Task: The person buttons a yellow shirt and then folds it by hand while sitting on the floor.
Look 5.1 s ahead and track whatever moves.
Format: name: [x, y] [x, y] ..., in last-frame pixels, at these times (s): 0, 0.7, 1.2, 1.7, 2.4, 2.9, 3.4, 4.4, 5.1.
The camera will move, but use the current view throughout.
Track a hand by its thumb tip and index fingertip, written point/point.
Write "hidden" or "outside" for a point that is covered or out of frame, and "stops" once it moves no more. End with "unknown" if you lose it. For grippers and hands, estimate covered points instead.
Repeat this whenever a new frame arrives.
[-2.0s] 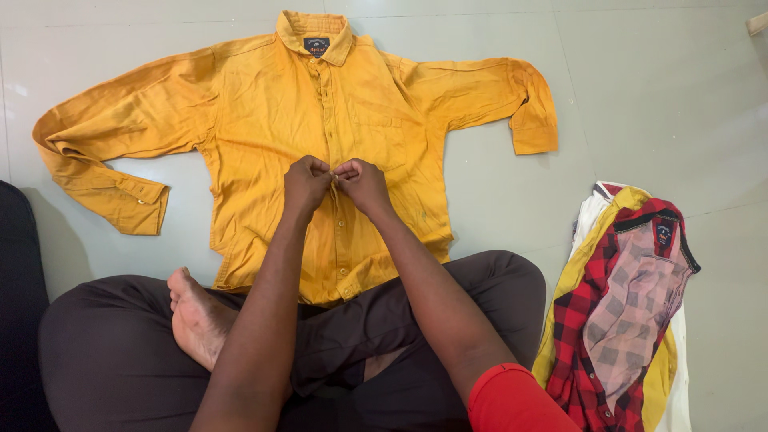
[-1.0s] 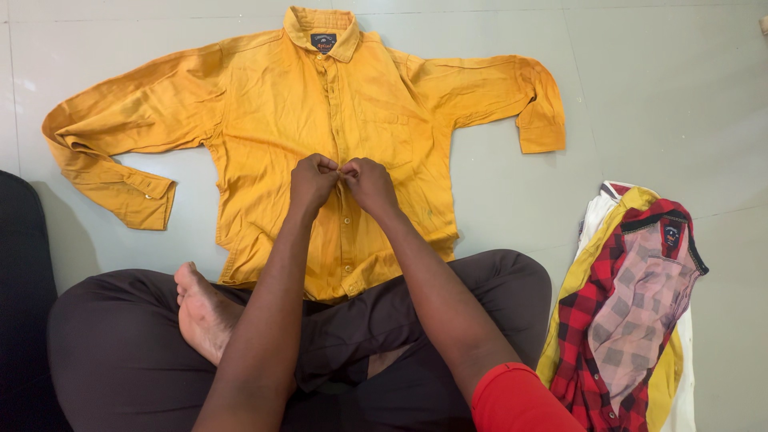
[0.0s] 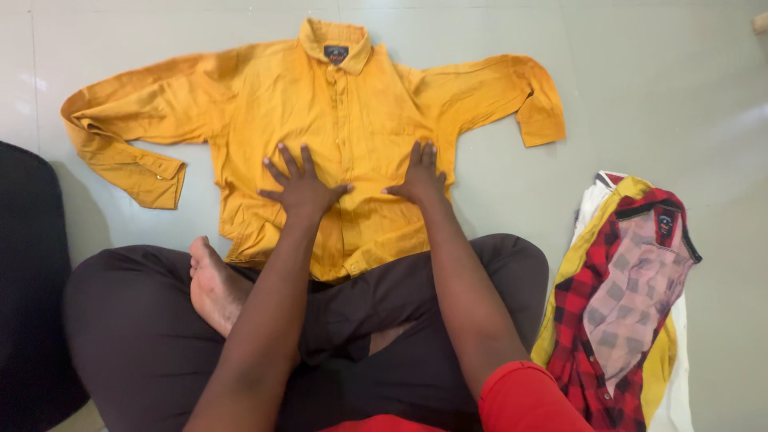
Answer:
yellow long-sleeved button-up shirt: [341, 154] [341, 172] [340, 175] [340, 167] stops
left hand: [351, 190]/[302, 147] [346, 201]/[297, 156] [354, 207]/[305, 150] [343, 162]/[326, 146] [324, 144]/[317, 145] [330, 157]/[326, 157] [335, 170]/[332, 168] [337, 163]/[331, 163] [337, 164]/[324, 152]
right hand: [384, 194]/[420, 140] [399, 192]/[428, 145] [377, 185]/[401, 132] [361, 159]/[368, 142] [346, 160]/[350, 155] [342, 177]/[349, 162] [351, 165]/[358, 158] [343, 163]/[342, 163] [342, 163]/[341, 162]

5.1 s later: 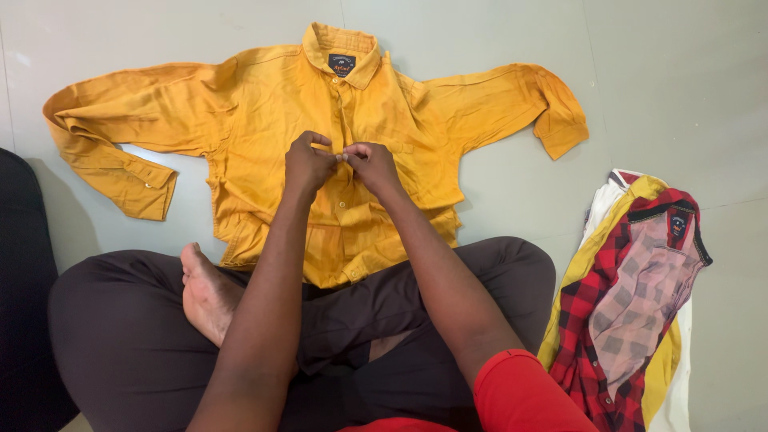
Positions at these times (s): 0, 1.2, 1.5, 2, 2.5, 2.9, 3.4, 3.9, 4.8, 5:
yellow long-sleeved button-up shirt: [341, 158] [340, 158] [340, 157] [341, 155] [340, 158] [341, 157] [341, 159] [341, 157] [335, 162] [329, 173]
left hand: [341, 158]/[327, 145] [338, 158]/[337, 153] [339, 156]/[338, 154] [338, 156]/[335, 153] [340, 150]/[337, 153] [340, 152]/[338, 155] [339, 154]/[336, 154] [337, 157]/[330, 146] [344, 165]/[284, 127] [337, 182]/[268, 144]
right hand: [346, 157]/[345, 155] [350, 156]/[359, 142] [350, 155]/[357, 143] [352, 152]/[356, 141] [348, 155]/[355, 142] [347, 158]/[355, 144] [347, 157]/[355, 148] [348, 158]/[349, 151] [388, 142]/[416, 117] [396, 170]/[445, 129]

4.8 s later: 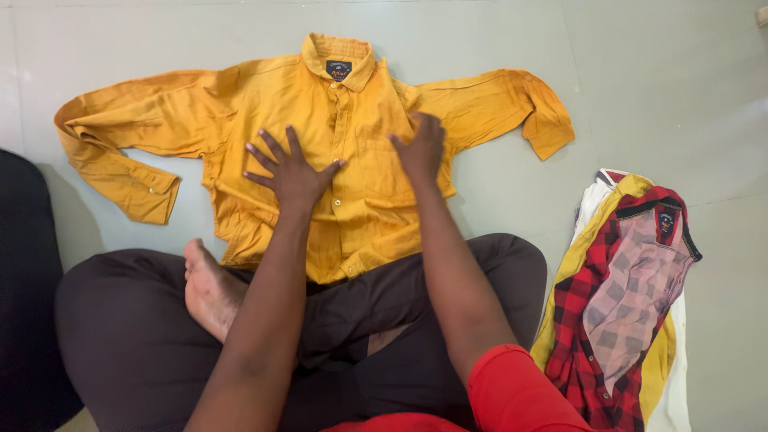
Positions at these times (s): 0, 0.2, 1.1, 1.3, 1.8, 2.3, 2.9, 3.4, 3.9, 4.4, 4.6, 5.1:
yellow long-sleeved button-up shirt: [336, 162] [330, 173] [333, 180] [332, 182] [334, 185] [327, 187] [328, 182] stops
left hand: [344, 164]/[287, 128] [338, 181]/[272, 144] [355, 202]/[297, 152] [356, 204]/[298, 155] [355, 196]/[310, 157] [312, 134]/[308, 135] [316, 141]/[314, 138] [330, 155]/[326, 152] [327, 154]/[323, 152] [326, 151]/[323, 149] [330, 153]/[328, 151] [331, 152]/[316, 144]
right hand: [387, 143]/[413, 119] [394, 170]/[441, 131] [403, 139]/[426, 117] [372, 168]/[396, 129] [390, 178]/[409, 149] [346, 162]/[343, 149] [334, 160]/[331, 149] [336, 154]/[345, 155] [340, 156]/[343, 148] [346, 158]/[341, 151] [336, 153]/[337, 154] [335, 151]/[333, 156]

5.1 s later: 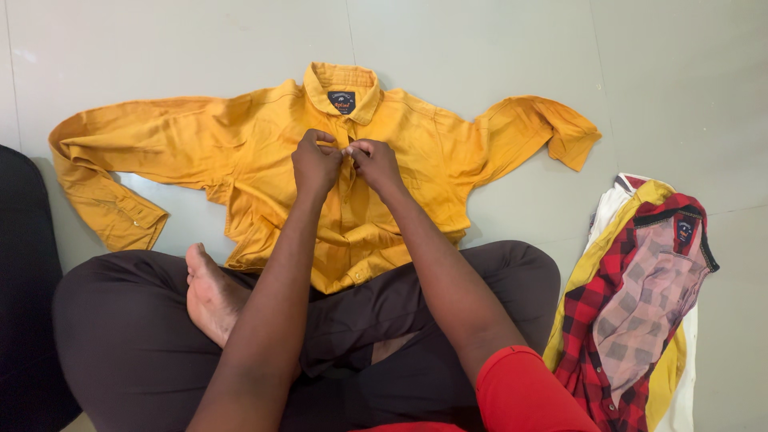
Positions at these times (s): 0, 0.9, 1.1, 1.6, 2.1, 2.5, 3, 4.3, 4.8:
right hand: [349, 149]/[346, 154] [354, 150]/[360, 133] [353, 150]/[361, 135] [351, 150]/[358, 136] [353, 148]/[364, 134] [354, 146]/[364, 134] [356, 145]/[363, 135] [348, 150]/[349, 145] [349, 157]/[352, 145]

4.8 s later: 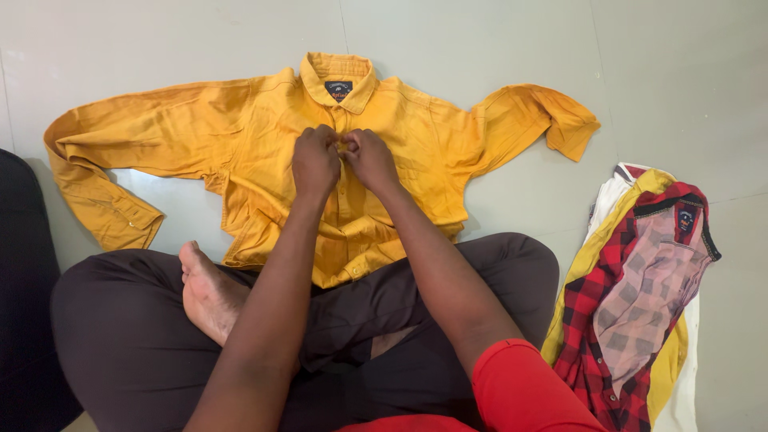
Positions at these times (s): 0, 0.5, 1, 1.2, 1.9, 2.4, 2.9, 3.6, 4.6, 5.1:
yellow long-sleeved button-up shirt: [342, 169] [344, 162] [316, 124] [300, 97] [298, 110] [322, 113] [324, 116] [328, 116] [318, 114] [299, 121]
left hand: [331, 144]/[332, 139] [358, 162]/[329, 127] [326, 94]/[289, 66] [305, 58]/[265, 30] [268, 115]/[239, 114] [203, 167]/[158, 128] [213, 187]/[188, 154] [214, 186]/[208, 145] [206, 181]/[189, 165] [88, 141]/[92, 130]
right hand: [344, 152]/[346, 140] [523, 101]/[552, 79] [391, 220]/[412, 172] [351, 207]/[334, 178] [412, 114]/[408, 88] [422, 202]/[425, 167] [419, 200]/[436, 161] [420, 196]/[434, 156] [398, 192]/[406, 160] [367, 220]/[360, 192]

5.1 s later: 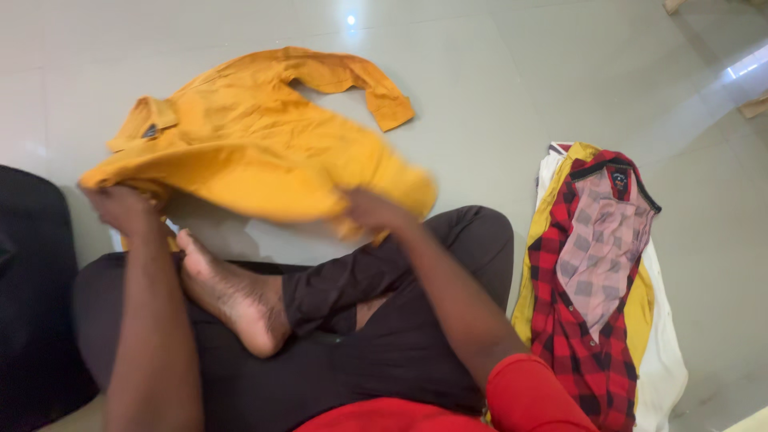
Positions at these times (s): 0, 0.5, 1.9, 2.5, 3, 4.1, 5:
yellow long-sleeved button-up shirt: [274, 146] [287, 128] [309, 109] [323, 117] [316, 122] [317, 147] [307, 153]
left hand: [100, 177]/[104, 170] [176, 56]/[136, 30] [270, 195]/[270, 194] [214, 197]/[193, 194] [222, 184]/[209, 187] [192, 177]/[149, 152] [210, 177]/[186, 154]
right hand: [340, 223]/[332, 201] [431, 116]/[431, 105] [393, 157]/[395, 153] [361, 186]/[357, 157] [353, 195]/[346, 168] [348, 221]/[356, 212] [341, 215]/[347, 203]

